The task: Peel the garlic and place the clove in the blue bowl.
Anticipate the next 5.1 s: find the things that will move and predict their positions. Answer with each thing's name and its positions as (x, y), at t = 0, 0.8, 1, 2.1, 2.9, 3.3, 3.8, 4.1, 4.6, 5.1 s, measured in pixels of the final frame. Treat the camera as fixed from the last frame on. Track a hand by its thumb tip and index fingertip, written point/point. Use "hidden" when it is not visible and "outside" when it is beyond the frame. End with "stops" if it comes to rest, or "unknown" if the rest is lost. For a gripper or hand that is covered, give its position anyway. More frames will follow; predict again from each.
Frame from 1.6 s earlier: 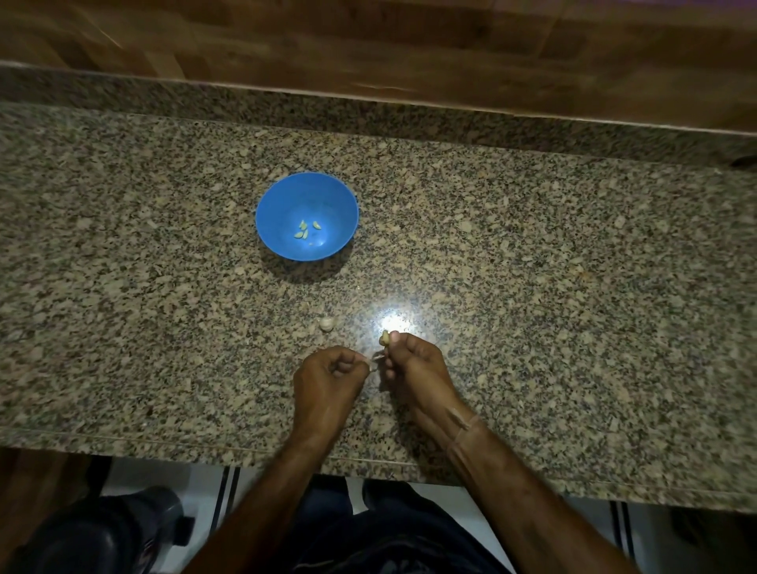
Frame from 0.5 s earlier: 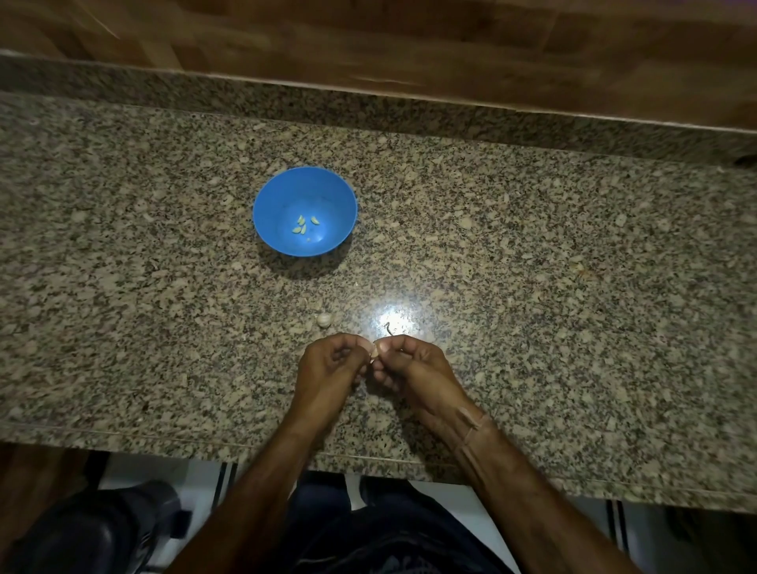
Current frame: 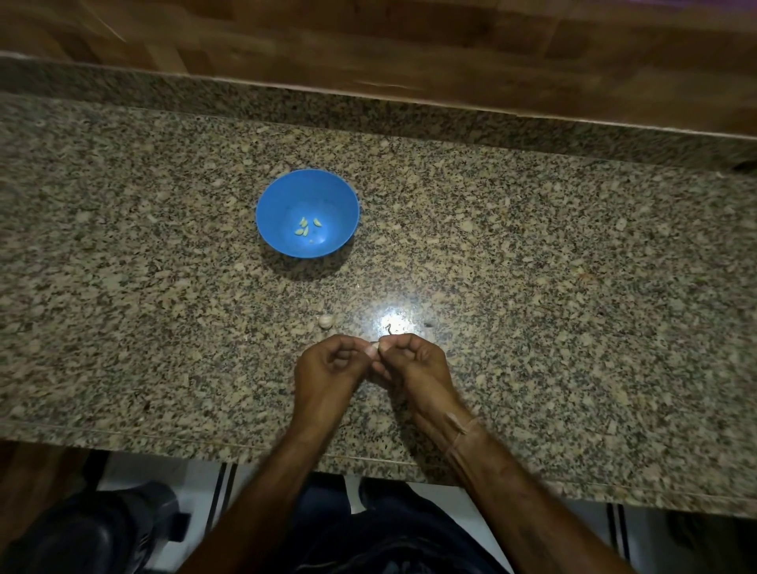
small garlic clove: (375, 347) (368, 355) (368, 354) (370, 353) (338, 353) (325, 352) (330, 343) (331, 340) (345, 343) (342, 345)
left hand: (367, 348)/(369, 348) (362, 351)/(366, 358) (359, 345)/(361, 367) (356, 346)/(356, 368) (331, 337)/(333, 361) (318, 339)/(314, 356) (320, 343)/(323, 344) (324, 342)/(324, 342) (335, 345)/(339, 345) (336, 348)/(339, 349)
right hand: (378, 349)/(377, 349) (369, 353)/(368, 359) (375, 348)/(377, 367) (375, 363)/(377, 377) (348, 352)/(343, 356) (335, 354)/(333, 360) (340, 349)/(336, 352) (337, 343)/(339, 350) (351, 345)/(351, 349) (352, 348)/(350, 354)

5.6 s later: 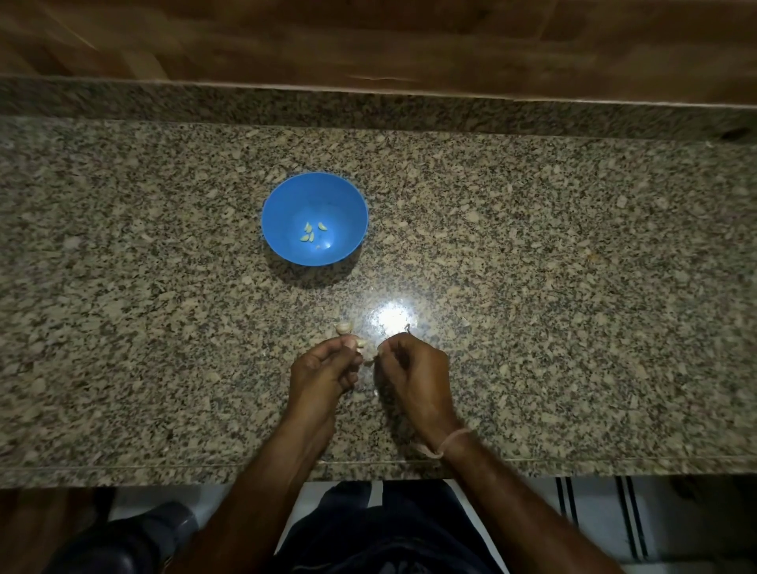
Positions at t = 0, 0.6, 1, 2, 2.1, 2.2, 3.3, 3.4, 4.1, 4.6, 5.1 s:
small garlic clove: (360, 344) (370, 342) (383, 338) (388, 345) (389, 344) (392, 343) (326, 345) (302, 345) (290, 335) stops
left hand: (353, 344)/(358, 342) (363, 350)/(364, 340) (354, 349)/(367, 335) (381, 346)/(387, 350) (380, 346)/(385, 351) (379, 350)/(382, 350) (323, 346)/(327, 340) (301, 350)/(300, 338) (387, 359)/(369, 333) (374, 352)/(368, 327) (375, 343)/(387, 345)
right hand: (385, 351)/(379, 357) (377, 350)/(373, 348) (385, 354)/(380, 348) (390, 344)/(385, 353) (392, 341)/(386, 354) (395, 338)/(387, 356) (376, 360)/(382, 349) (375, 387)/(386, 366) (459, 341)/(459, 312) (453, 331)/(448, 294) (448, 340)/(440, 307)

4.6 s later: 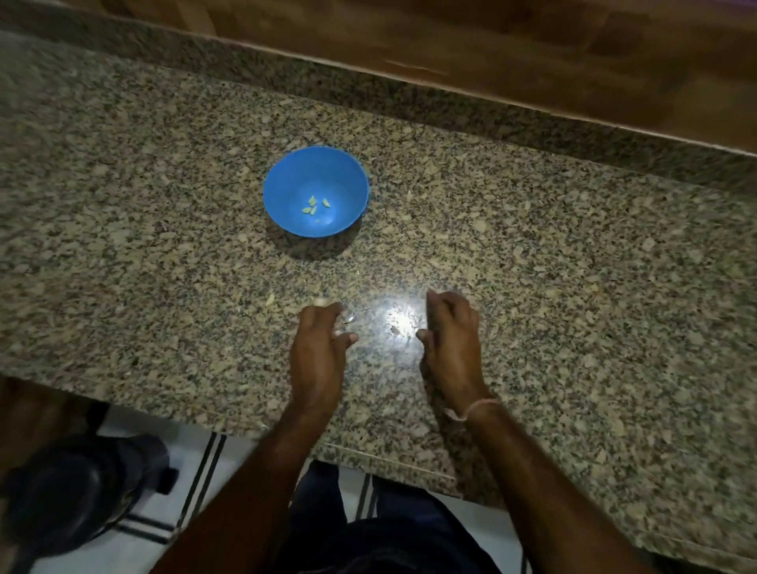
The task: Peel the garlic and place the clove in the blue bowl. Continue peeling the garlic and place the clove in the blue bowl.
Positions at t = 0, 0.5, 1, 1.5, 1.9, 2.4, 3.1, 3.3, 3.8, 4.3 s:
bits of garlic skin: (350, 318) (343, 327) (335, 336) (205, 380) outside outside hidden hidden hidden hidden
left hand: (343, 334)/(343, 308) (346, 326)/(355, 329) (318, 336)/(332, 337) (192, 392)/(194, 391) outside outside (50, 514)/(53, 520) (57, 515)/(52, 511) (21, 505)/(48, 491) outside/(1, 512)
right hand: (428, 334)/(432, 295) (419, 341)/(419, 306) (385, 349)/(369, 347) (215, 381)/(208, 384) outside outside (73, 490)/(78, 491) (67, 493)/(65, 493) (51, 498)/(62, 485) (11, 514)/(18, 502)

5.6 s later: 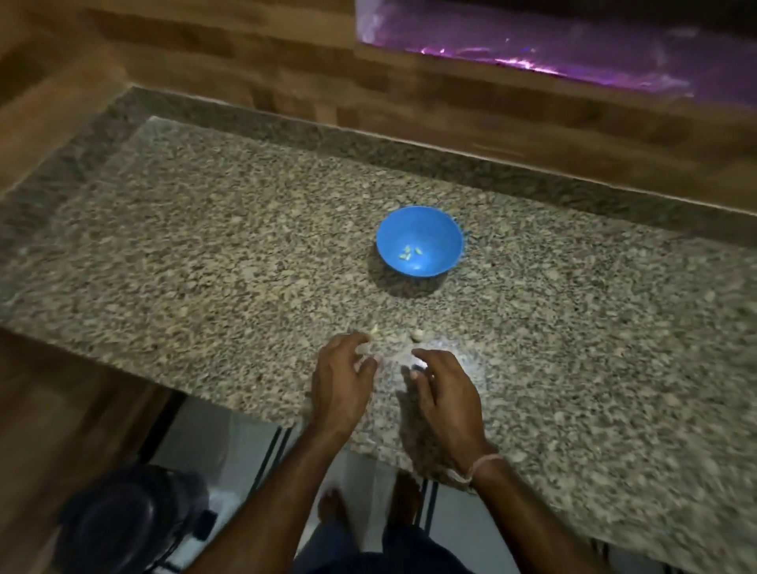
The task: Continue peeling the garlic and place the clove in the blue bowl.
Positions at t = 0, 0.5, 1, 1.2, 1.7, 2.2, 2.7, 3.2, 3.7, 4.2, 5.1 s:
small garlic clove: (374, 330) (392, 285) (409, 243) hidden hidden hidden hidden hidden hidden hidden hidden
partial garlic bulb: (416, 335) (416, 335) (416, 335) (416, 335) (423, 336) (432, 336) (430, 341) (408, 328) stops
small garlic clove: hidden hidden hidden hidden hidden hidden (436, 375) (434, 371) (433, 368) (432, 364) (448, 357)
left hand: (372, 359)/(367, 339) (366, 336)/(377, 327) (407, 237)/(411, 235) (398, 249)/(401, 243) (423, 330)/(423, 330) (428, 326)/(446, 328) (431, 332)/(439, 341) (415, 347)/(404, 319) (420, 374)/(409, 355) (430, 365)/(431, 364) (445, 345)/(449, 363)
right hand: (416, 369)/(414, 353) (440, 356)/(442, 335) (442, 339)/(442, 321) (431, 328)/(432, 314) (423, 340)/(421, 331) (438, 337)/(437, 331) (436, 341)/(437, 342) (445, 370)/(441, 373) (443, 374)/(440, 376) (435, 366)/(433, 366) (454, 354)/(451, 362)

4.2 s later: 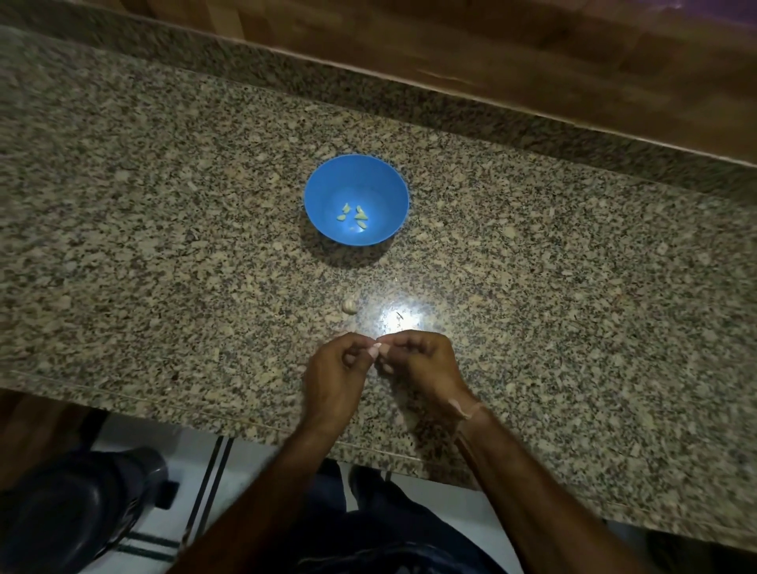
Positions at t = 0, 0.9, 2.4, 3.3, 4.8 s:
small garlic clove: (377, 347) (393, 344) (396, 343) (403, 345) (406, 341)
left hand: (375, 347)/(376, 346) (389, 332)/(393, 350) (386, 335)/(391, 355) (396, 340)/(404, 341) (397, 344)/(401, 342)
right hand: (381, 348)/(379, 348) (400, 338)/(396, 347) (402, 339)/(399, 349) (407, 342)/(403, 344) (406, 348)/(403, 343)

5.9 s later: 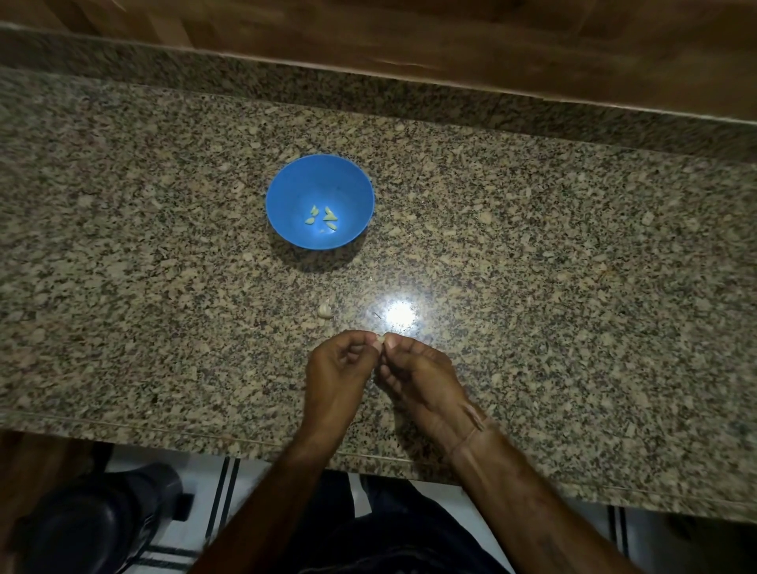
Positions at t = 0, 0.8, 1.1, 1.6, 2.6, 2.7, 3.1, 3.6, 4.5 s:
small garlic clove: (381, 340) (384, 349) (386, 348) (385, 352) (383, 352) (384, 352) (377, 344) (378, 347) (364, 333)
left hand: (373, 344)/(379, 339) (370, 351)/(377, 348) (376, 346)/(381, 344) (376, 352)/(383, 351) (375, 350)/(382, 363) (376, 348)/(382, 360) (370, 344)/(371, 337) (376, 350)/(381, 345) (363, 324)/(375, 339)
right hand: (381, 348)/(377, 343) (381, 352)/(377, 354) (385, 348)/(386, 358) (391, 349)/(386, 354) (395, 337)/(400, 351) (395, 336)/(399, 354) (381, 341)/(374, 353) (377, 348)/(376, 358) (382, 337)/(376, 331)

